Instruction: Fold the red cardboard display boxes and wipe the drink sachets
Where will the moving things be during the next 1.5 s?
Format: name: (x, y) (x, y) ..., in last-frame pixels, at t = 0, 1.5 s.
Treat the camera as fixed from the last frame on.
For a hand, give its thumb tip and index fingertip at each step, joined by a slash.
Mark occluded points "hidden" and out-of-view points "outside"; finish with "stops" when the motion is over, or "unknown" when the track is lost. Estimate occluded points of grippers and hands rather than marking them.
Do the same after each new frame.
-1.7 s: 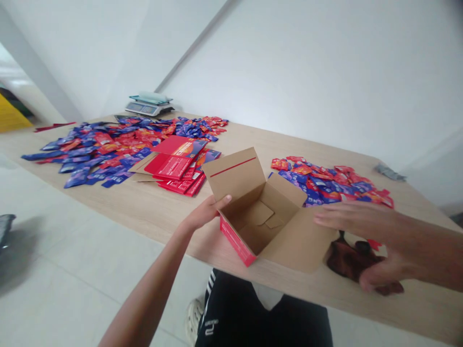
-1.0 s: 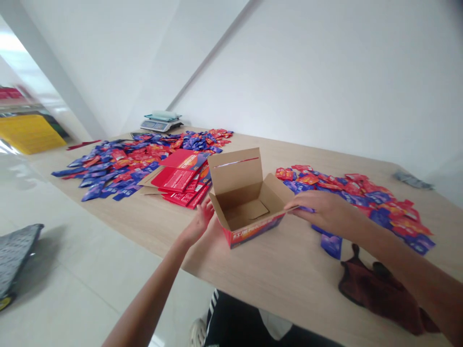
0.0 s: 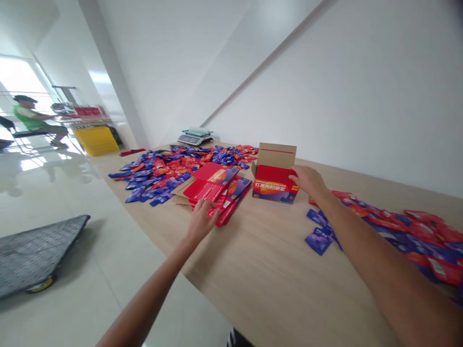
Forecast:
left hand: (219, 210)/(216, 208) (203, 193)/(204, 194)
right hand: (291, 176)/(289, 171) (215, 209)/(218, 202)

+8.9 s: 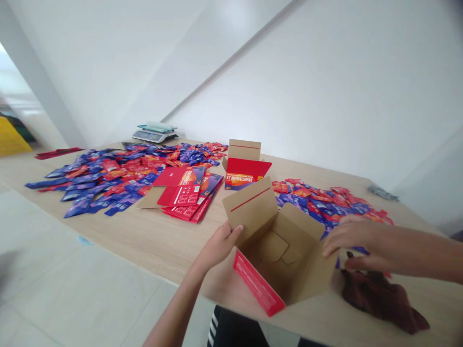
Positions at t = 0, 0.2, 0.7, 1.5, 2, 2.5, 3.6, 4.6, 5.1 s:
red cardboard display box: (279, 253) (266, 238) (259, 207) (258, 206) (253, 198) stops
red cardboard display box: (179, 187) (179, 187) (179, 187) (179, 187) (179, 187) (179, 187) (179, 187) (176, 184) (131, 176)
left hand: (244, 225)/(246, 224) (234, 207)/(241, 207) (217, 214)/(218, 207) (233, 234)/(229, 223) (230, 220)/(226, 214) (207, 215)/(207, 213) (197, 201)/(193, 195) (180, 202)/(177, 196) (90, 225)/(106, 204)

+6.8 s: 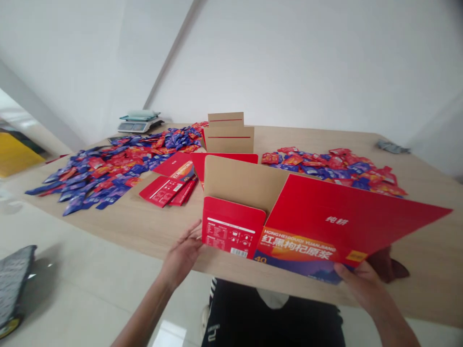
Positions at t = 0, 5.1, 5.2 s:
red cardboard display box: (293, 227) (273, 231) (269, 228)
left hand: (200, 237)/(204, 222) (228, 268)/(221, 243) (242, 286)/(224, 248)

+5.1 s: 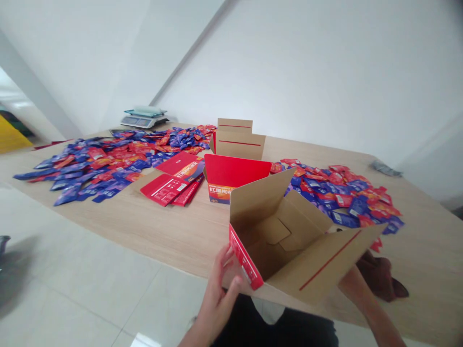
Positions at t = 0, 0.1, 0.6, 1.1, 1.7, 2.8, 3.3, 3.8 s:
red cardboard display box: (282, 239) (277, 236) (259, 225) (241, 210) (242, 196) (241, 191) stops
left hand: (235, 274)/(228, 247) (249, 295)/(231, 253) unknown

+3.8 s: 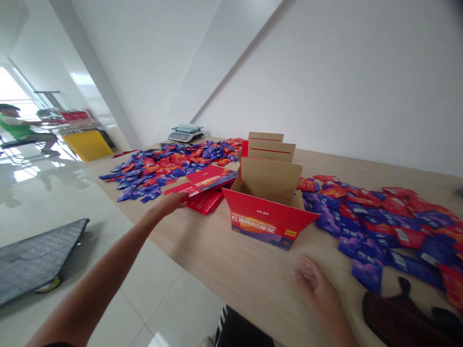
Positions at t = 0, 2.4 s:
red cardboard display box: (203, 183) (237, 296)
left hand: (189, 200)/(188, 195) (141, 333)/(168, 320)
right hand: (296, 273)/(299, 259) (285, 308)/(272, 283)

